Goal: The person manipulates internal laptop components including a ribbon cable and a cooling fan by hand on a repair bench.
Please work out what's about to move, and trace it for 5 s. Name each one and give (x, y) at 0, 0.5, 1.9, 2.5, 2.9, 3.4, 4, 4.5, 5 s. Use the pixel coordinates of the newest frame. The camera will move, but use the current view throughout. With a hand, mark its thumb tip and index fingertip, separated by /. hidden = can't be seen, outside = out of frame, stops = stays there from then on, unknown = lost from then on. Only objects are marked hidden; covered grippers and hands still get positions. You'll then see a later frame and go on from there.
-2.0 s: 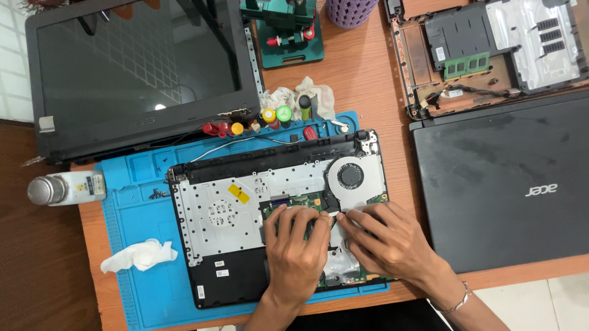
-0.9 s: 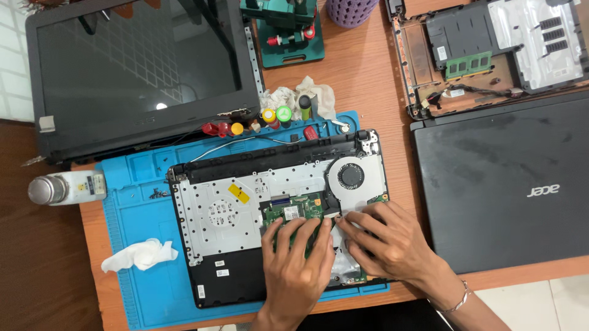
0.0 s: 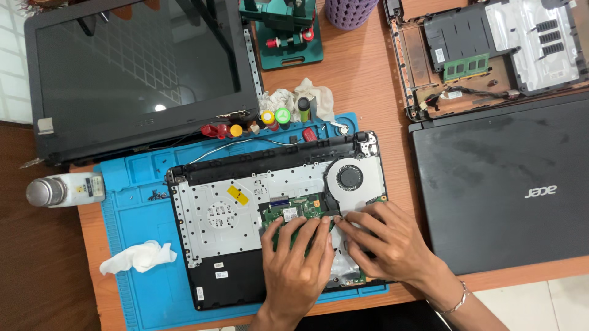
left hand: (328, 240)/(326, 219) (331, 237)/(328, 219) (326, 223)/(322, 216) (326, 223)/(324, 212) (324, 224)/(324, 212) (331, 223)/(325, 214) (328, 220)/(324, 211) (329, 220)/(324, 211) (331, 224)/(324, 212)

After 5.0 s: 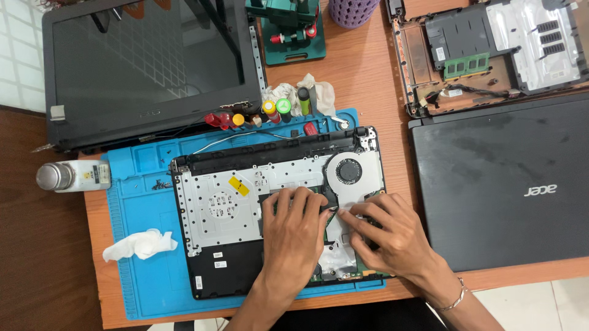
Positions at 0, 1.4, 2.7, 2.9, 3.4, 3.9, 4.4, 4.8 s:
left hand: (330, 216)/(323, 204) (329, 216)/(325, 206) (320, 222)/(326, 207) (313, 219)/(323, 204) (323, 209)/(323, 204) stops
right hand: (355, 229)/(342, 213) (353, 233)/(343, 218) (349, 232)/(336, 212) (351, 229)/(338, 208) (344, 212)/(341, 200) (342, 216)/(338, 205) (345, 210)/(339, 199) (341, 212)/(339, 198)

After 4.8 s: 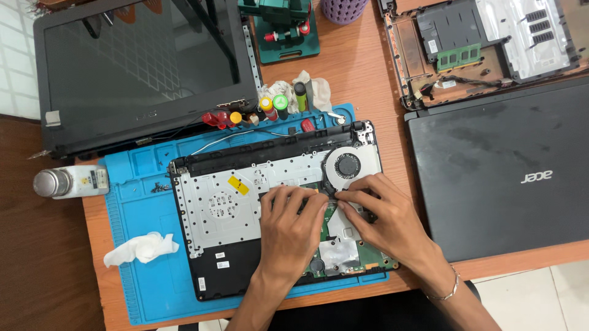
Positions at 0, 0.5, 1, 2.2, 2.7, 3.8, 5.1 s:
left hand: (325, 207)/(323, 201) (323, 209)/(323, 198) (325, 207)/(320, 198) (326, 209)/(321, 201) (326, 208)/(320, 199) (318, 233)/(324, 206) (319, 237)/(329, 205)
right hand: (342, 207)/(339, 193) (342, 210)/(340, 199) (342, 220)/(336, 203) (342, 223)/(333, 207) (340, 224)/(334, 208) (351, 214)/(349, 205) (349, 214)/(345, 203)

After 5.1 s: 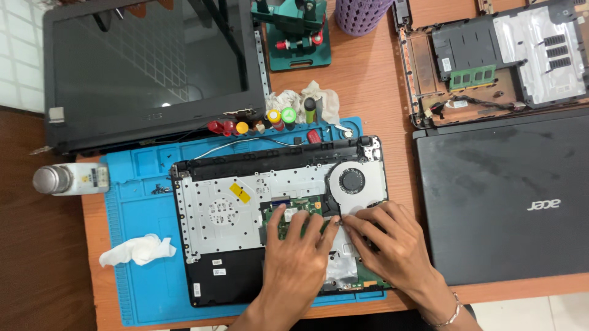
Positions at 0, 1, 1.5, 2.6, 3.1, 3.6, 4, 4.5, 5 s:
left hand: (319, 249)/(332, 217) (319, 215)/(328, 193) (316, 200)/(326, 180) (314, 198)/(327, 173) (326, 193)/(335, 164) (329, 187)/(336, 163) (320, 193)/(335, 167) (314, 216)/(327, 203) (325, 232)/(319, 220)
right hand: (352, 228)/(348, 217) (347, 229)/(344, 216) (345, 227)/(343, 206) (338, 218)/(337, 191) (349, 206)/(351, 183) (356, 192)/(362, 163) (360, 184)/(367, 159) (353, 207)/(350, 188) (344, 228)/(346, 218)

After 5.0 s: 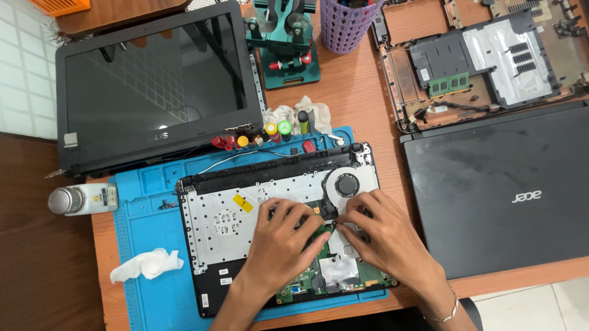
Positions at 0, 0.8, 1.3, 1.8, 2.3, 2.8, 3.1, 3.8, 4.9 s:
left hand: (323, 237)/(317, 225) (319, 225)/(316, 220) (318, 229)/(315, 221) (317, 246)/(320, 224) (323, 230)/(322, 222) (323, 245)/(323, 223) (322, 245)/(323, 224) (325, 230)/(323, 213) (322, 229)/(322, 217)
right hand: (341, 232)/(343, 222) (343, 237)/(335, 223) (342, 242)/(331, 225) (345, 242)/(334, 224) (344, 242)/(335, 225) (346, 242)/(336, 223) (346, 241)/(337, 224) (339, 228)/(339, 218) (342, 227)/(340, 215)

